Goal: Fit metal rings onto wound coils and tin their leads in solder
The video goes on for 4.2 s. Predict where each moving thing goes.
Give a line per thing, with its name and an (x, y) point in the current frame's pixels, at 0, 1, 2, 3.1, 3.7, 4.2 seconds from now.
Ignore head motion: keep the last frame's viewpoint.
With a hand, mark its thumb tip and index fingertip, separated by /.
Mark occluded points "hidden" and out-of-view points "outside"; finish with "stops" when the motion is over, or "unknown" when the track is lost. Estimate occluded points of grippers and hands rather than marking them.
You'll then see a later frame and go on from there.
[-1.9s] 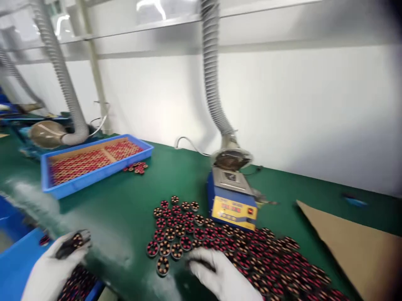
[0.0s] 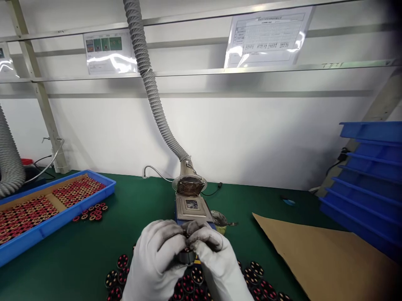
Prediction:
copper-wound coil with metal rim: (187, 253) (175, 240) (176, 241) (168, 245) (171, 245) (175, 244)
left hand: (188, 254)/(186, 240) (156, 229)/(164, 229) (180, 260)/(178, 233) (159, 232)/(157, 230) (155, 230)/(156, 215) (164, 231)/(162, 221)
right hand: (193, 241)/(196, 243) (182, 235)/(177, 224) (184, 229)/(168, 227) (175, 239)/(168, 230) (163, 254)/(178, 248) (167, 247)/(179, 253)

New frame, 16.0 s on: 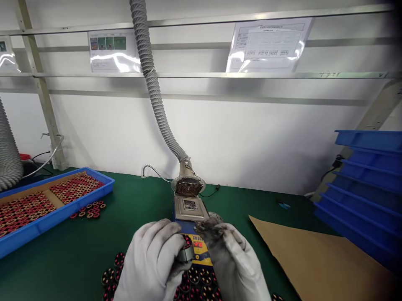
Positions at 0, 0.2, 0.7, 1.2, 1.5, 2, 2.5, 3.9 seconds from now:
red-wound coil with metal rim: (185, 248) (184, 242) (177, 246) (173, 250) (175, 243) (175, 242) (180, 247) (179, 248)
left hand: (182, 259)/(184, 239) (176, 254)/(180, 235) (157, 235)/(162, 233) (164, 240)/(167, 239) (171, 246)/(175, 240) (166, 240)/(170, 239) (182, 260)/(181, 239) (171, 236)/(168, 224)
right hand: (213, 233)/(209, 224) (181, 252)/(181, 227) (181, 244)/(174, 229) (176, 244)/(170, 235) (175, 245)/(171, 231) (179, 243)/(175, 232) (188, 237)/(167, 233) (173, 256)/(184, 252)

